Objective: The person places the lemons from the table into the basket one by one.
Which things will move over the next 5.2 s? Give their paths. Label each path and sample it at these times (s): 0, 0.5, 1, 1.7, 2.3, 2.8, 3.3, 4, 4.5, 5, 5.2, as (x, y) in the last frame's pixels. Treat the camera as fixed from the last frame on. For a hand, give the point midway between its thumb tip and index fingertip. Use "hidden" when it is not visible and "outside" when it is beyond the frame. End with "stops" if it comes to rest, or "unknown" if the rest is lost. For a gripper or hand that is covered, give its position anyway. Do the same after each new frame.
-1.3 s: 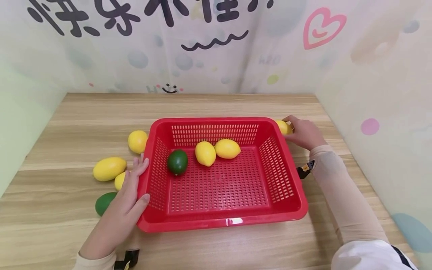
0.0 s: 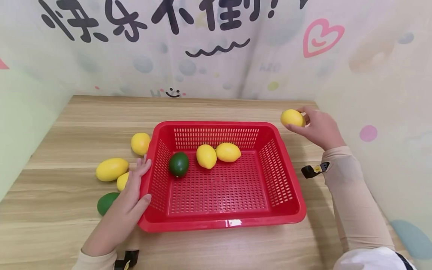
yellow lemon: (292, 119) (294, 119) (295, 116) (296, 114) (298, 112) (298, 109) (295, 109) (289, 107) (278, 106) (274, 106) (271, 108)
right hand: (290, 120) (292, 119) (293, 117) (295, 114) (297, 113) (297, 110) (293, 109) (287, 108) (276, 106) (272, 107) (269, 107)

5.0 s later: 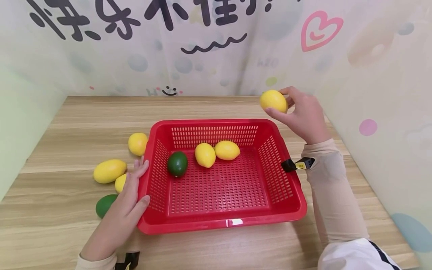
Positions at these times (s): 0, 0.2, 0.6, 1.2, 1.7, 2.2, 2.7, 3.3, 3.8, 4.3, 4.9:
yellow lemon: (273, 102) (270, 104) (266, 107) (264, 113) (260, 117) (257, 120) (251, 125) (249, 132) (247, 138) (246, 141) (246, 145)
right hand: (271, 103) (268, 104) (263, 108) (262, 113) (257, 118) (254, 121) (249, 126) (248, 133) (245, 139) (244, 143) (243, 147)

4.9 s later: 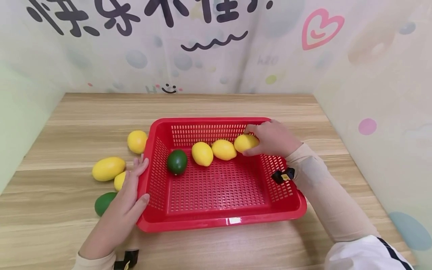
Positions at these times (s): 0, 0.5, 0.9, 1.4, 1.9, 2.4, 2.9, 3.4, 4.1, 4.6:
right hand: (243, 145) (243, 148) (241, 149) (240, 151) (240, 151) (240, 152) (242, 153) (244, 152) (247, 144) (260, 134)

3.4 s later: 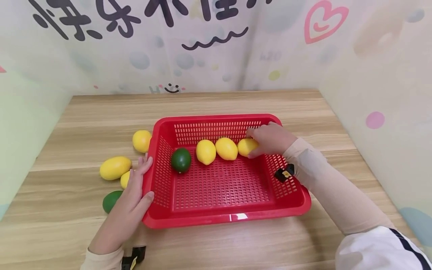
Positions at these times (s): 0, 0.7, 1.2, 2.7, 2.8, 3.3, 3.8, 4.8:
right hand: (247, 149) (250, 141) (263, 131) (278, 140) (278, 141) (282, 136) (283, 138) (282, 141)

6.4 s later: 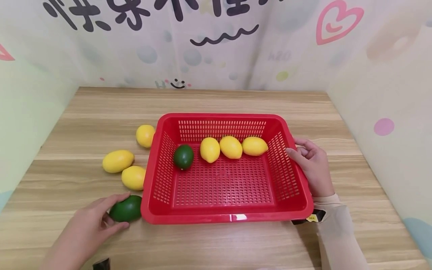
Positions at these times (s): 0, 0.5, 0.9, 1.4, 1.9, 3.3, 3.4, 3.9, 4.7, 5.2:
dark green lemon: (126, 208) (127, 207) (119, 197) (109, 192) (112, 183) (143, 167) (144, 167) (150, 165) (161, 166) (164, 163)
left hand: (131, 211) (132, 208) (123, 199) (112, 192) (114, 183) (146, 169) (147, 170) (151, 168) (162, 169) (166, 167)

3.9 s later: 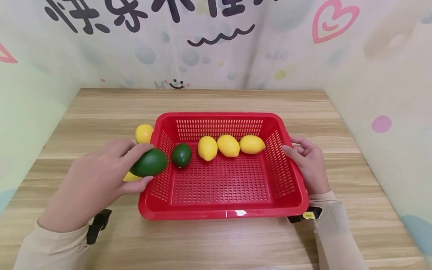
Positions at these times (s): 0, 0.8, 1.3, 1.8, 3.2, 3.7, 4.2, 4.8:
dark green lemon: (148, 163) (159, 164) (162, 161) (168, 164) (178, 174) (180, 178) (183, 182) (184, 183)
left hand: (149, 166) (161, 167) (164, 165) (168, 167) (179, 177) (182, 181) (184, 184) (186, 185)

